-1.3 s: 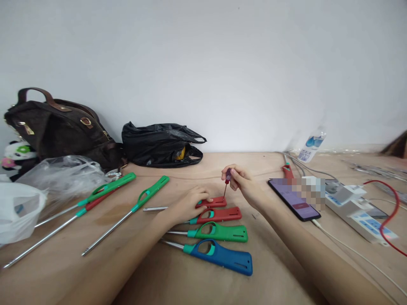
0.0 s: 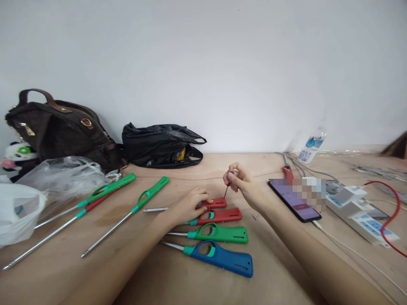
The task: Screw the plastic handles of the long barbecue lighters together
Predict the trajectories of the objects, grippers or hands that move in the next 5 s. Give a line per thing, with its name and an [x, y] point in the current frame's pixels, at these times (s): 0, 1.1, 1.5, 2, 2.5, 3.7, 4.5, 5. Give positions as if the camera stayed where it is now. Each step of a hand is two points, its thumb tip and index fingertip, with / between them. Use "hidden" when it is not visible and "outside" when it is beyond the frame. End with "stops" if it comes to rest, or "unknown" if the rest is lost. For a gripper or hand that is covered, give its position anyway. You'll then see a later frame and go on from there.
small screwdriver with purple and red handle: [228, 184] [228, 197] [227, 196] [252, 201] [252, 203] [224, 182] [215, 180] [217, 178]
green long barbecue lighter: [139, 205] [139, 205] [139, 205] [139, 205] [139, 205] [192, 199] stops
left hand: [206, 209]/[212, 207] [205, 209]/[211, 208] [205, 209]/[211, 209] [205, 209]/[212, 206] [192, 191]/[200, 189] [200, 201]/[206, 192] stops
right hand: [229, 170]/[229, 173] [223, 197]/[225, 202] [225, 199]/[225, 203] [260, 210]/[257, 211] [258, 219]/[255, 216] [222, 179]/[222, 183] [209, 179]/[213, 176] [216, 172]/[216, 175]

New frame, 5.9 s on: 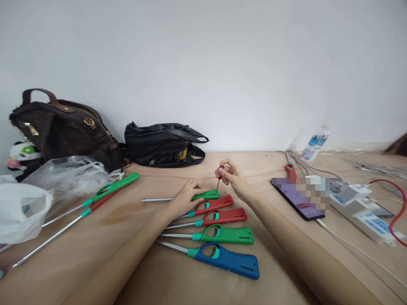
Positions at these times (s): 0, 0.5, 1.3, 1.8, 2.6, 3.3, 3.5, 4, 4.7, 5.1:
right hand: [218, 168]/[221, 168] [224, 162]/[216, 166] [219, 166]/[218, 169] [219, 166]/[217, 170] [218, 165]/[218, 169] [220, 163]/[218, 169] [223, 160]/[219, 169] [217, 165]/[223, 166] [223, 160]/[218, 168] [222, 161]/[218, 167]

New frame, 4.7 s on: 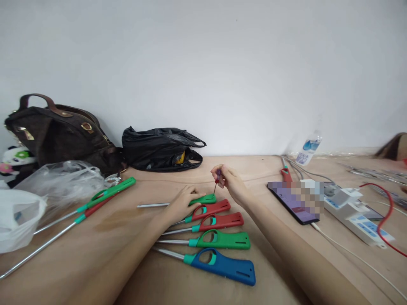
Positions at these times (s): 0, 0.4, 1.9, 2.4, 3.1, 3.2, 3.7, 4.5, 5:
small screwdriver with purple and red handle: [217, 180] [215, 179] [217, 181] [217, 181] [218, 180] [218, 180] [218, 179] [217, 192] [228, 185]
right hand: [220, 165]/[215, 173] [219, 166]/[216, 172] [215, 170]/[216, 174] [217, 167]/[214, 172] [216, 168]/[216, 171] [217, 167]/[215, 172] [221, 164]/[215, 169] [211, 194]/[214, 195] [226, 188]/[224, 190]

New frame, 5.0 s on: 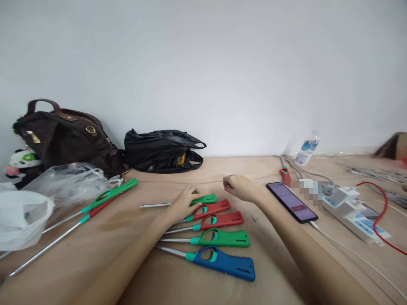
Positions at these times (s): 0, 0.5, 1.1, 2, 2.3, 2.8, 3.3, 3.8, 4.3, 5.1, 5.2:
small screwdriver with purple and red handle: [228, 184] [256, 206] [257, 195] [254, 198] [254, 199] [251, 197] stops
green long barbecue lighter: [192, 202] [192, 201] [192, 201] [189, 201] [189, 202] [188, 201] [190, 198] [193, 198] [193, 197] [191, 172] [188, 177]
left hand: [202, 204]/[209, 197] [203, 202]/[210, 195] [203, 202]/[210, 195] [199, 204]/[204, 194] [194, 194]/[196, 194] [191, 196]/[190, 195] [192, 203]/[196, 197] [195, 203]/[202, 193] [190, 203]/[195, 194] [181, 168]/[182, 167] [186, 167]/[190, 171]
right hand: [227, 188]/[225, 189] [256, 218]/[253, 216] [243, 193]/[242, 194] [255, 199]/[255, 199] [256, 199]/[255, 199] [253, 196]/[249, 195] [227, 193]/[221, 195] [213, 203]/[210, 197] [214, 201]/[212, 196] [197, 191]/[207, 182] [194, 197]/[202, 185]

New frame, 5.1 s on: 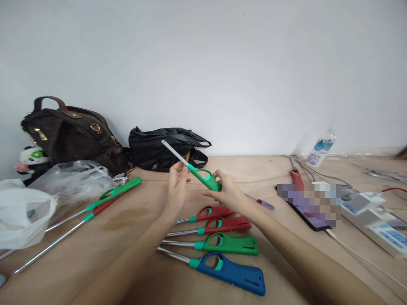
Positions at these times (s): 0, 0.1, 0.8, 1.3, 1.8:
green long barbecue lighter: [195, 172] [192, 177] [199, 195] stops
left hand: [185, 168]/[186, 167] [190, 166]/[194, 171] [190, 166]/[198, 178] stops
right hand: [202, 192]/[212, 183] [198, 199]/[206, 186] [191, 194]/[197, 195] [196, 191]/[199, 201] [194, 190]/[200, 202]

